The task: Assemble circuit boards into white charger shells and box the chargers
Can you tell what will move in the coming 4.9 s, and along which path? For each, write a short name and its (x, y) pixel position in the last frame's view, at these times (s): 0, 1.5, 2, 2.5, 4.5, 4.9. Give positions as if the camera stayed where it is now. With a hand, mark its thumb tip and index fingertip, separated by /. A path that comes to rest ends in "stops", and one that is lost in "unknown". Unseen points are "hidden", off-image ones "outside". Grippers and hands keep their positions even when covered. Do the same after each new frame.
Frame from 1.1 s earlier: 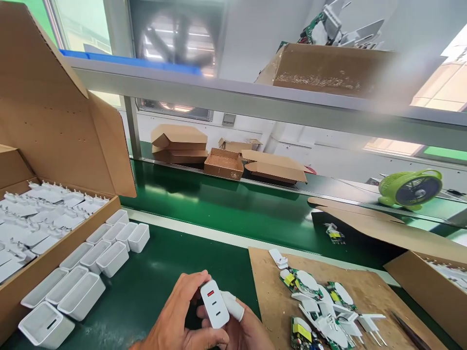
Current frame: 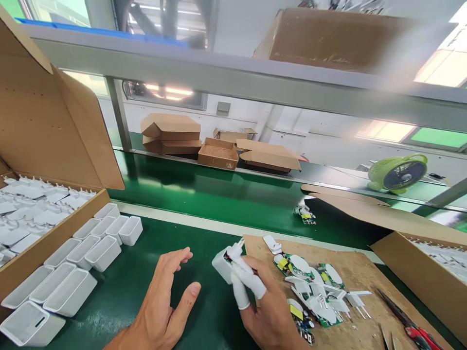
white charger with plug: (228, 262) (212, 278) (216, 287) (203, 283) hidden (226, 253)
green circuit board with plug cap: (306, 213) (306, 213) (306, 213) (306, 213) (231, 201) (251, 203)
left hand: (188, 282)/(188, 253) (201, 294)/(207, 258) (194, 299)/(217, 285) (198, 297)/(206, 290) unknown
right hand: (237, 281)/(222, 259) (220, 297)/(210, 274) (255, 257)/(249, 243) (236, 263)/(220, 253) (228, 206)/(232, 202) (247, 208)/(246, 195)

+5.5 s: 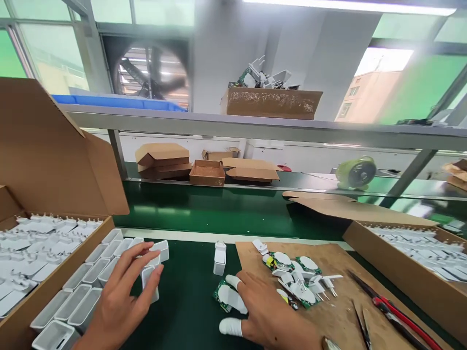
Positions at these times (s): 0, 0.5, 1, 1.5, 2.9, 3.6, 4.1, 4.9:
white charger shell: (150, 284) (180, 284) (187, 294) (187, 296) (195, 306) (193, 308) (194, 311) (205, 304)
green circuit board with plug cap: (225, 297) (213, 307) (219, 285) (218, 261) (217, 273) (216, 269) (217, 273) hidden
left hand: (158, 267)/(163, 255) (178, 293)/(180, 298) (189, 310)/(193, 261) (195, 307)/(195, 266) (195, 302)/(205, 272) (196, 301)/(207, 274) (196, 302)/(207, 276) (201, 292)/(201, 288)
right hand: (231, 320)/(237, 306) (226, 305)/(220, 308) (230, 316)/(216, 297) (229, 291)/(224, 264) (228, 307)/(213, 274) (223, 307)/(212, 269) (223, 313)/(210, 277) (224, 309)/(206, 290)

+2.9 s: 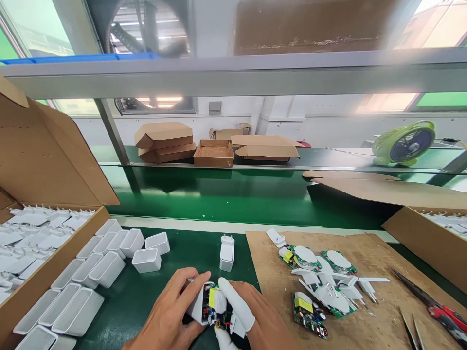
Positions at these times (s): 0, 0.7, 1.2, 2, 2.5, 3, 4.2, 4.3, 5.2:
white charger shell: (201, 302) (199, 305) (200, 307) (209, 306) (220, 300) (204, 301) (205, 301) (213, 297) (210, 305)
left hand: (198, 307)/(209, 275) (198, 306)/(211, 278) (199, 308)/(211, 280) (202, 304)/(203, 296) (213, 283)/(201, 294) (177, 256)/(189, 265) (197, 302)/(205, 269) (186, 291)/(193, 261) (216, 333)/(203, 273)
right hand: (237, 319)/(217, 281) (231, 320)/(215, 277) (231, 327)/(213, 285) (232, 319)/(210, 295) (239, 321)/(215, 302) (217, 315)/(192, 303) (233, 327)/(207, 308) (228, 318)/(207, 307) (217, 312)/(209, 296)

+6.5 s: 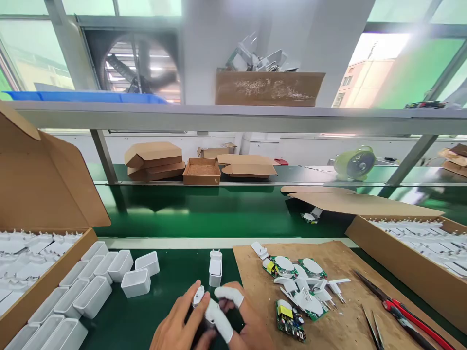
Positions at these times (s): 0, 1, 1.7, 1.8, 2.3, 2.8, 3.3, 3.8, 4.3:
white charger shell: (206, 309) (217, 259) stops
white charger shell: (136, 283) (136, 283) (186, 305) stops
green circuit board with plug cap: hidden hidden (264, 304) (236, 316) (216, 299) (209, 308) (200, 302) stops
left hand: (200, 324)/(207, 292) (178, 273)/(176, 258) (191, 310)/(192, 313) (188, 312)/(192, 308) (184, 326)/(191, 290) (184, 334)/(186, 278) (183, 314)/(183, 276) stops
right hand: (219, 308)/(216, 294) (258, 274)/(255, 250) (253, 283)/(241, 275) (226, 305)/(217, 292) (219, 305)/(211, 284) (232, 318)/(212, 300) (224, 324)/(203, 289) (222, 326)/(202, 291) (219, 322)/(199, 289)

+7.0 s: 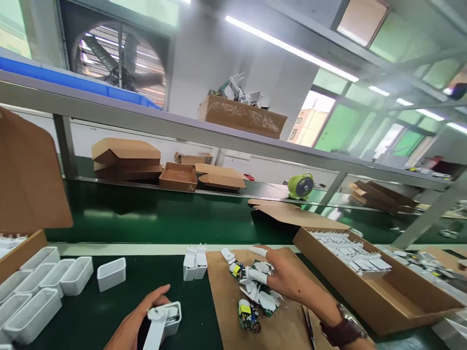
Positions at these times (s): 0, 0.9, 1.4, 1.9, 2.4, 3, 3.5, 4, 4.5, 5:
white charger shell: (167, 319) (163, 315) (169, 309) (170, 304) (168, 304) (167, 304) (168, 311) (168, 305) (172, 307) (167, 285)
left hand: (161, 326)/(167, 285) (154, 304)/(156, 289) (173, 286)/(175, 292) (146, 284)/(151, 276) (147, 300)/(157, 275) (157, 309)/(155, 291) (165, 331)/(158, 280) (163, 323)/(164, 283) (156, 325)/(174, 296) (161, 299)/(170, 276)
right hand: (252, 275)/(245, 258) (177, 327)/(166, 309) (188, 337)/(169, 318) (185, 316)/(165, 306) (183, 317)/(164, 313) (178, 323)/(164, 309) (176, 300)/(164, 301) (176, 300)/(168, 298) (174, 324)/(174, 297) (193, 293)/(195, 274)

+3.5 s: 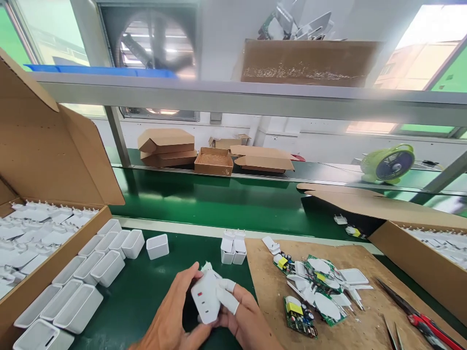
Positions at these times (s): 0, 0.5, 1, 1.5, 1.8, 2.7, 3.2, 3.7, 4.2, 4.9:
white charger shell: (207, 297) (206, 292) (211, 293) (206, 269) (219, 254) (222, 249) stops
white charger shell: (157, 246) (157, 246) (157, 246) (157, 246) (157, 246) hidden hidden (198, 287) (193, 284) (192, 280)
green circuit board with plug cap: (353, 231) (353, 231) (353, 231) (353, 231) (353, 231) (353, 231) (299, 230) (275, 270) (214, 303) (220, 291)
left hand: (205, 314)/(195, 264) (203, 307)/(201, 269) (197, 306)/(213, 283) (201, 282)/(209, 262) (213, 259)/(218, 247) unknown
right hand: (214, 289)/(203, 285) (214, 288)/(207, 284) (214, 310)/(213, 284) (234, 284)/(234, 265) unknown

